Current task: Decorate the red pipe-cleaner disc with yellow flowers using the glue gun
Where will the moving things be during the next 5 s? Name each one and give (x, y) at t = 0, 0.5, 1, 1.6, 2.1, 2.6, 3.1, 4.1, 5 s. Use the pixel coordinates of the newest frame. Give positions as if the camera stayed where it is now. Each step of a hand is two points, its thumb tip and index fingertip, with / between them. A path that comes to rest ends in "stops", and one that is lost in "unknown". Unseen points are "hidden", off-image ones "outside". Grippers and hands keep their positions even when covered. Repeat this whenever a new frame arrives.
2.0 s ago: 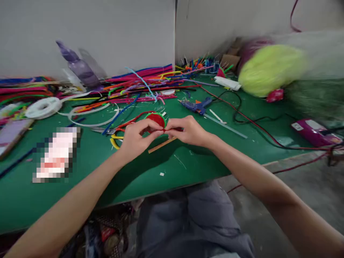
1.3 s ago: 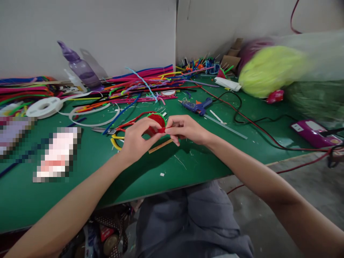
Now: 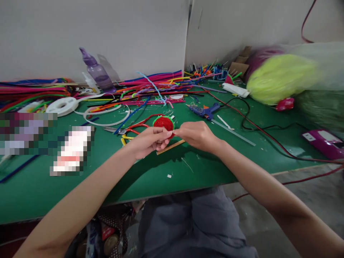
small red pipe-cleaner piece: (172, 135) (134, 104) (135, 116) (156, 116) (156, 117) (161, 120) (161, 122) (172, 129) (175, 139)
red and yellow handled scissors: (123, 133) (129, 142) (113, 125) (191, 101) (189, 121) (185, 126) (184, 128) (183, 121) (183, 121)
left hand: (173, 132)/(166, 140) (130, 102)/(137, 110) (134, 121)/(137, 128) (161, 122)/(154, 121) (158, 120)/(155, 118) (162, 124)/(159, 121) (163, 124)/(160, 124) (173, 133)/(170, 134) (175, 141)/(171, 142)
right hand: (179, 133)/(173, 135) (138, 139)/(136, 140) (123, 123)/(122, 122) (184, 118)/(186, 98) (184, 137)/(184, 119) (179, 141)/(179, 121) (177, 137)/(179, 129) (178, 134)/(172, 126) (179, 138)/(174, 139)

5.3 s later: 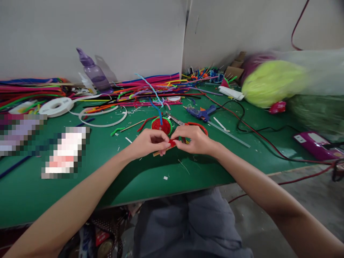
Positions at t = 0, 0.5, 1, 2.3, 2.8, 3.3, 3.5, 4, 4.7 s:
left hand: (172, 146)/(168, 147) (170, 146)/(170, 144) (167, 142)/(169, 140) (172, 145)/(166, 153) (174, 147)/(171, 154) (175, 145)/(171, 151) (178, 146)/(172, 151) (176, 146)/(172, 150) (176, 140)/(172, 145)
right hand: (175, 141)/(172, 144) (176, 138)/(172, 140) (175, 139)/(172, 142) (174, 145)/(169, 146) (172, 144)/(170, 144) (175, 133)/(175, 141) (170, 139)/(178, 146) (173, 138)/(178, 145) (176, 139)/(176, 141)

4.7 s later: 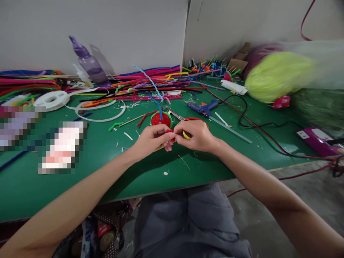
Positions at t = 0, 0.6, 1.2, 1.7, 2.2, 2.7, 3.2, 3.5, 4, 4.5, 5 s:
small red pipe-cleaner piece: (171, 133) (173, 130) (172, 143) (174, 135) (173, 133) (170, 136) (171, 135) (174, 130) (171, 128) (172, 130) (172, 131)
left hand: (176, 135)/(172, 140) (175, 134)/(173, 133) (175, 142)/(172, 147) (175, 133)/(172, 137) (175, 135)/(171, 134) (176, 141)/(169, 141) (177, 139)/(169, 142) (176, 135)/(171, 135) (176, 133)/(170, 134) (176, 134)/(171, 135) (174, 131)/(169, 134)
right hand: (176, 134)/(176, 136) (176, 134)/(180, 138) (173, 137)/(171, 140) (177, 134)/(175, 137) (178, 135)/(177, 137) (171, 135)/(177, 142) (172, 132)/(182, 141) (176, 125)/(182, 139) (173, 128)/(180, 139) (175, 128)/(176, 135) (176, 130)/(175, 132)

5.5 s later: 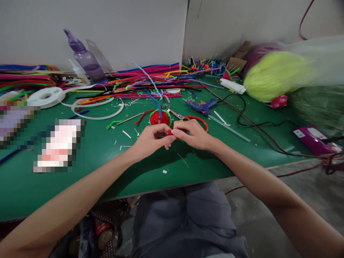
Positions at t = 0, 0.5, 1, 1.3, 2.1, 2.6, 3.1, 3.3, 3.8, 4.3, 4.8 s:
left hand: (178, 138)/(171, 140) (175, 133)/(171, 133) (178, 138)/(170, 140) (177, 134)/(172, 132) (178, 139)/(170, 141) (174, 131)/(172, 132) (172, 127)/(169, 134) (172, 129)/(169, 133) (174, 130)/(169, 135) (173, 129)/(167, 135) (174, 132)/(166, 133)

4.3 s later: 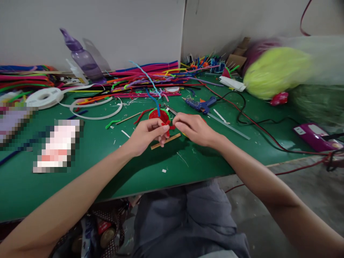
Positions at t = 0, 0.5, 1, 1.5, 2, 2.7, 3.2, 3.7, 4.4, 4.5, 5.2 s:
left hand: (172, 128)/(165, 134) (172, 131)/(165, 132) (171, 129)/(168, 135) (170, 133)/(168, 133) (171, 130)/(167, 133) (172, 130)/(169, 134) (171, 132)/(166, 135) (170, 133)/(166, 133) stops
right hand: (174, 126)/(175, 131) (169, 127)/(173, 135) (173, 129)/(172, 131) (172, 131)/(177, 136) (171, 129)/(175, 137) (174, 129)/(174, 133) (174, 127)/(177, 133) (172, 131)/(176, 137) (173, 131)/(180, 137) (172, 131)/(179, 136) (171, 134)/(177, 139)

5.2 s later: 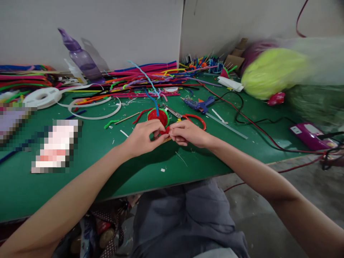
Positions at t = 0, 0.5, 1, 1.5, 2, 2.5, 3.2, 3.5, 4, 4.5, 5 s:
left hand: (169, 135)/(163, 136) (170, 133)/(166, 136) (169, 133)/(163, 136) (169, 133)/(164, 135) (169, 132)/(165, 138) (170, 131)/(164, 139) (168, 129)/(163, 136) (169, 130)/(163, 137) (170, 133)/(165, 139) (168, 127)/(163, 133) (170, 131)/(164, 138)
right hand: (170, 133)/(175, 139) (171, 131)/(174, 135) (171, 126)/(175, 133) (170, 131)/(174, 136) (172, 130)/(169, 129) (173, 133)/(177, 139) (171, 132)/(169, 134) (170, 133)/(170, 137) (169, 134)/(174, 142) (167, 133)/(172, 141) (170, 135)/(174, 142)

